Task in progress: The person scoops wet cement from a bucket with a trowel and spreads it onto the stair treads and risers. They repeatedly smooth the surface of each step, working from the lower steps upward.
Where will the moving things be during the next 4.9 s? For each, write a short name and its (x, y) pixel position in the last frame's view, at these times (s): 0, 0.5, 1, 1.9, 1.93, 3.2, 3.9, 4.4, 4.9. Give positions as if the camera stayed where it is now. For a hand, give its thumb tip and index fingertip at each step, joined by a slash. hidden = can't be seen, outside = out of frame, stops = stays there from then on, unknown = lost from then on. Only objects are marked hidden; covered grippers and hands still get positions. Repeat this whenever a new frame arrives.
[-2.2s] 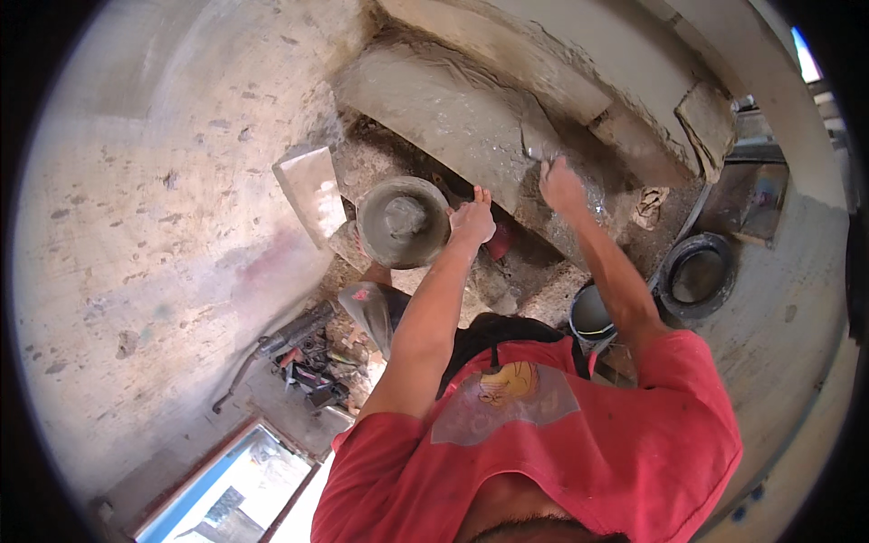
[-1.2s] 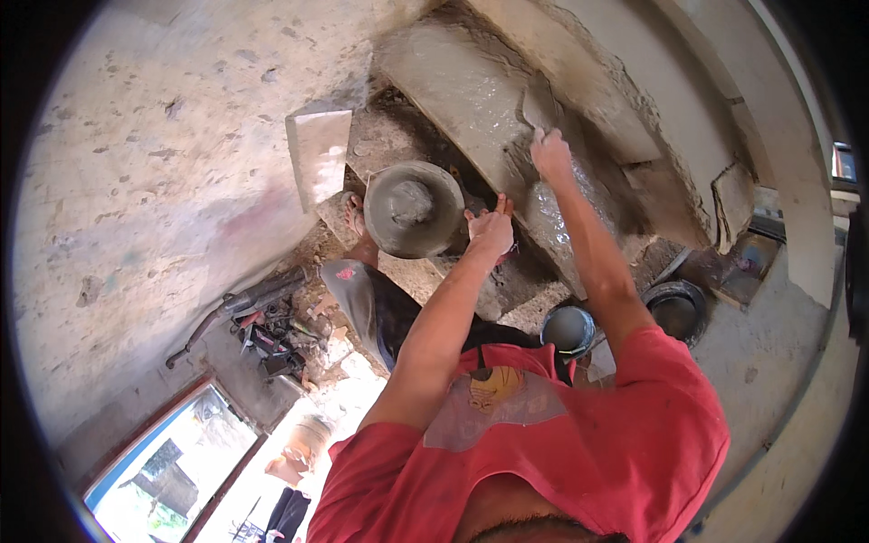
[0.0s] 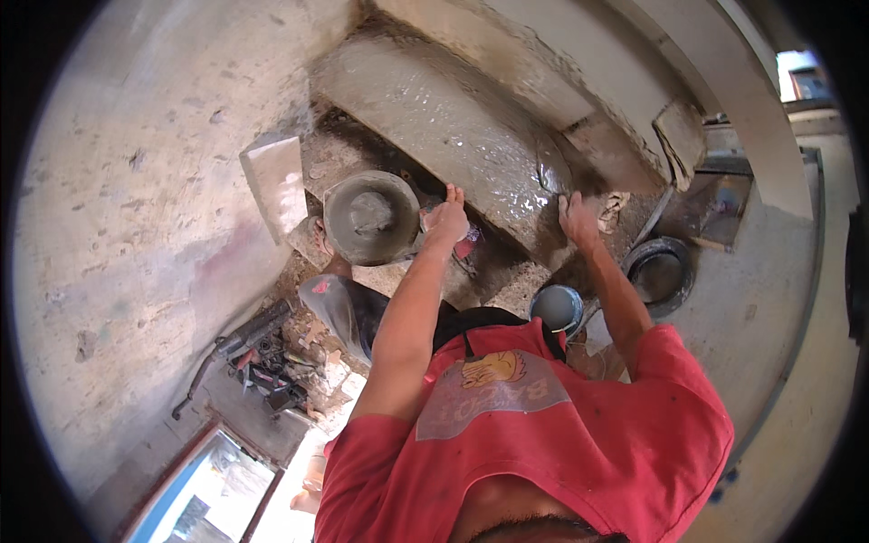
steel trowel with wooden handle: (554, 179) (548, 247) (536, 268) (412, 208) (411, 208) (411, 233) (409, 245) (410, 226) (556, 201)
grey cement bucket: (371, 217) (371, 217) (371, 217) (392, 221) (394, 222) (401, 227) (404, 230) (369, 227) (371, 227)
left hand: (457, 217)/(456, 189) (451, 215)/(452, 184) (426, 205)/(419, 183) (371, 235)/(360, 219) (372, 235)/(361, 218) (375, 240)/(365, 223) (375, 249)/(368, 230) (339, 253)/(337, 248) (493, 243)/(483, 211)
right hand: (562, 197)/(574, 201) (545, 276)/(554, 281) (541, 296)/(551, 282) (428, 225)/(437, 224) (427, 227)/(436, 226) (421, 249)/(427, 249) (406, 256)/(420, 264) (437, 250)/(437, 265) (554, 231)/(564, 220)

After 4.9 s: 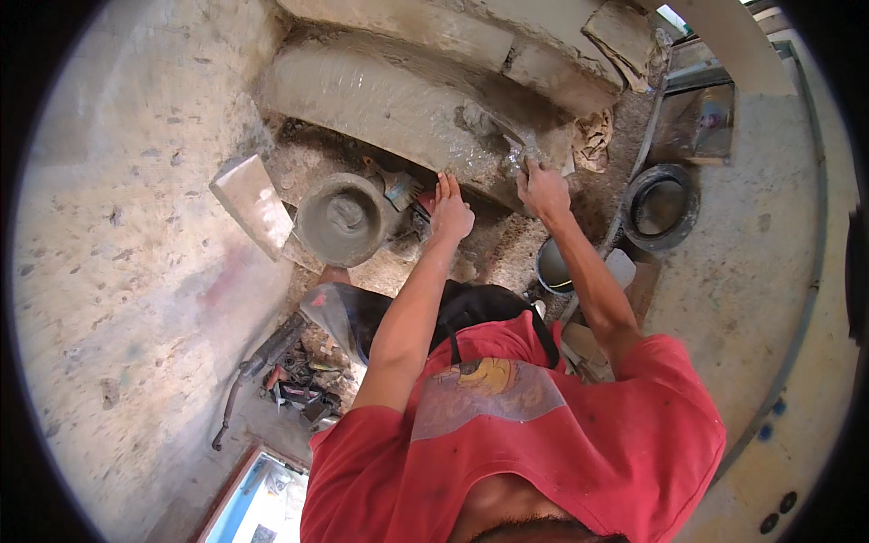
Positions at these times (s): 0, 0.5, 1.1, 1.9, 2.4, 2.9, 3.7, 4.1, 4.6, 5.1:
steel trowel with wooden handle: (516, 144) (519, 149) (512, 144) (516, 131) (515, 127) (467, 131) (527, 163) (444, 135) (458, 129) (494, 114)
right hand: (522, 175)/(531, 161) (528, 182)/(536, 165) (527, 180)/(535, 163) (525, 147)/(529, 150) (521, 146)/(528, 151) (481, 132)/(493, 141) (535, 180)/(541, 192) (460, 152)/(465, 160) (468, 138)/(479, 141) (499, 131)/(510, 138)

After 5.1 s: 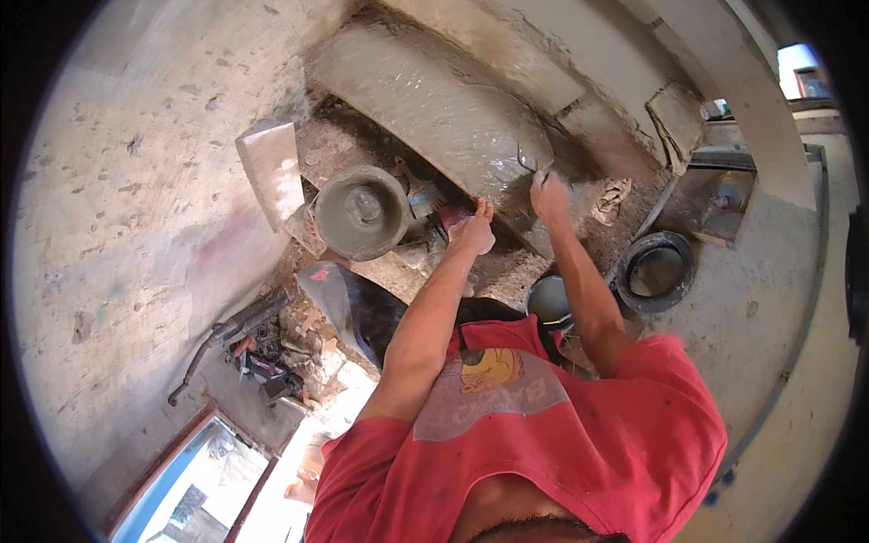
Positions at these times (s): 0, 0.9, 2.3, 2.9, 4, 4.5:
steel trowel with wooden handle: (535, 152) (607, 159) (444, 214) (395, 194) (421, 203) (424, 204)
grey cement bucket: (361, 212) (361, 212) (364, 209) (379, 207) (389, 220) (388, 218)
left hand: (484, 236)/(489, 203) (478, 232)/(482, 199) (322, 227)/(314, 217) (352, 224)/(345, 209) (368, 233)/(362, 216) (366, 235)/(363, 217)
right hand: (536, 170)/(543, 178) (597, 208)/(609, 200) (471, 249)/(484, 236) (418, 219)/(420, 204) (433, 234)/(436, 215) (429, 232)/(433, 230)

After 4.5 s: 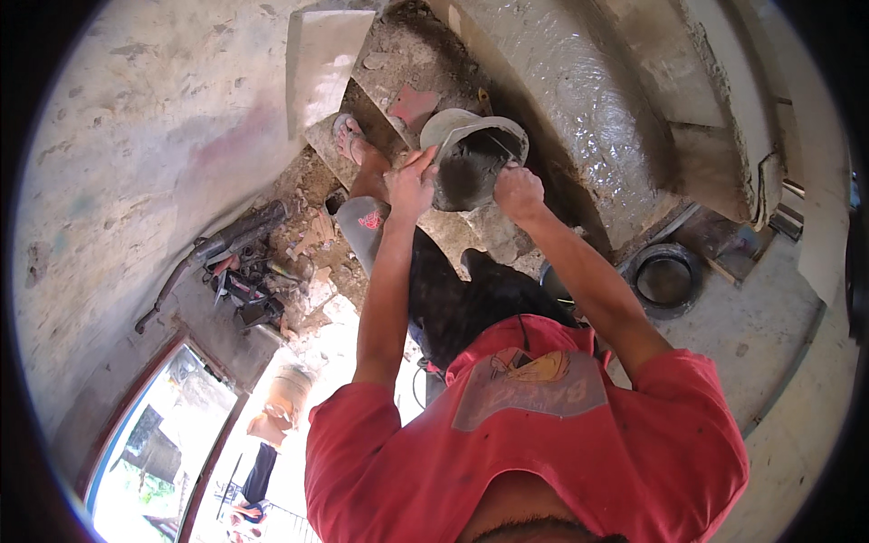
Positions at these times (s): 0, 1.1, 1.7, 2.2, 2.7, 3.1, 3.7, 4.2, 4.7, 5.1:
steel trowel with wooden handle: (504, 152) (437, 157) outside outside outside outside outside outside outside outside
grey cement bucket: (474, 159) (443, 137) stops
left hand: (433, 169)/(435, 147) (387, 157)/(383, 140) (374, 127)/(361, 120) (444, 37)/(427, 13) (468, 45)/(457, 20) stops
right hand: (503, 185)/(505, 183) (455, 187)/(457, 197) (561, 11)/(572, 1) outside outside outside outside outside outside/(529, 2) outside/(516, 12)

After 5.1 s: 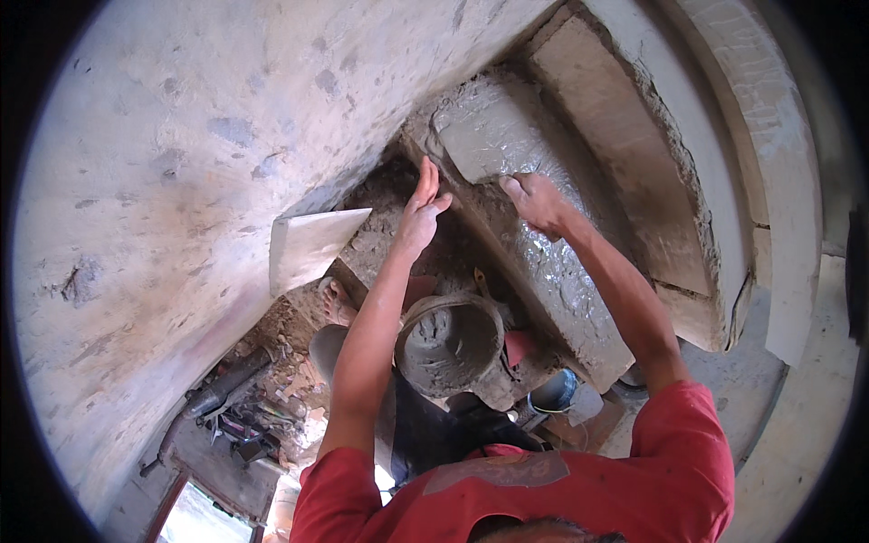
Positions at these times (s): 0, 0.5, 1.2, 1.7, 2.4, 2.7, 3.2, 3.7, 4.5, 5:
steel trowel with wooden handle: (477, 157) (516, 181) (519, 166) (525, 122) (505, 128) (507, 119) (526, 121) (516, 118) (468, 155) (552, 190)
left hand: (449, 196)/(424, 156) (436, 192)/(416, 169) (435, 196)/(424, 175) (434, 200)/(426, 179) (438, 203)/(427, 180) (432, 204)/(423, 182) (433, 207)/(423, 184) (437, 212)/(426, 189) (442, 197)/(439, 182) (436, 199)/(435, 183)
right hand: (512, 176)/(519, 192) (536, 207)/(547, 226) (532, 196)/(527, 226) (543, 149)/(547, 174) (537, 163)/(552, 159) (540, 138)/(550, 141) (534, 136)/(528, 162) (541, 136)/(551, 152) (492, 177)/(502, 199) (556, 214)/(552, 232)

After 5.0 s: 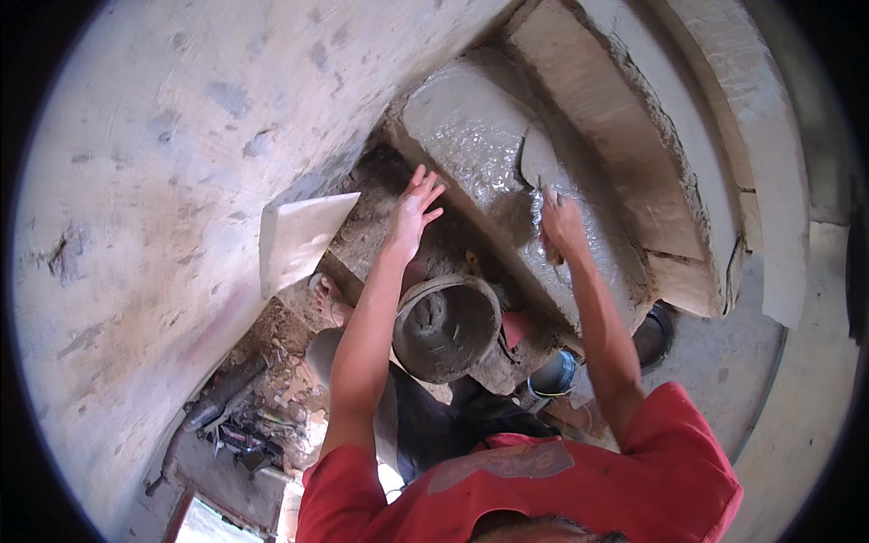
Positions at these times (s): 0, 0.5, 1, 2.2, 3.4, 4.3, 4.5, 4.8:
steel trowel with wooden handle: (538, 166) (541, 137) (507, 133) (491, 122) (487, 97) (596, 290) (533, 233) (505, 187)
right hand: (543, 188)/(540, 207) (541, 165)/(544, 176) (510, 174)/(512, 182) (488, 150)/(476, 164) (495, 112)/(480, 133) (589, 307)/(567, 312) (531, 264)/(517, 277) (515, 221)/(496, 239)

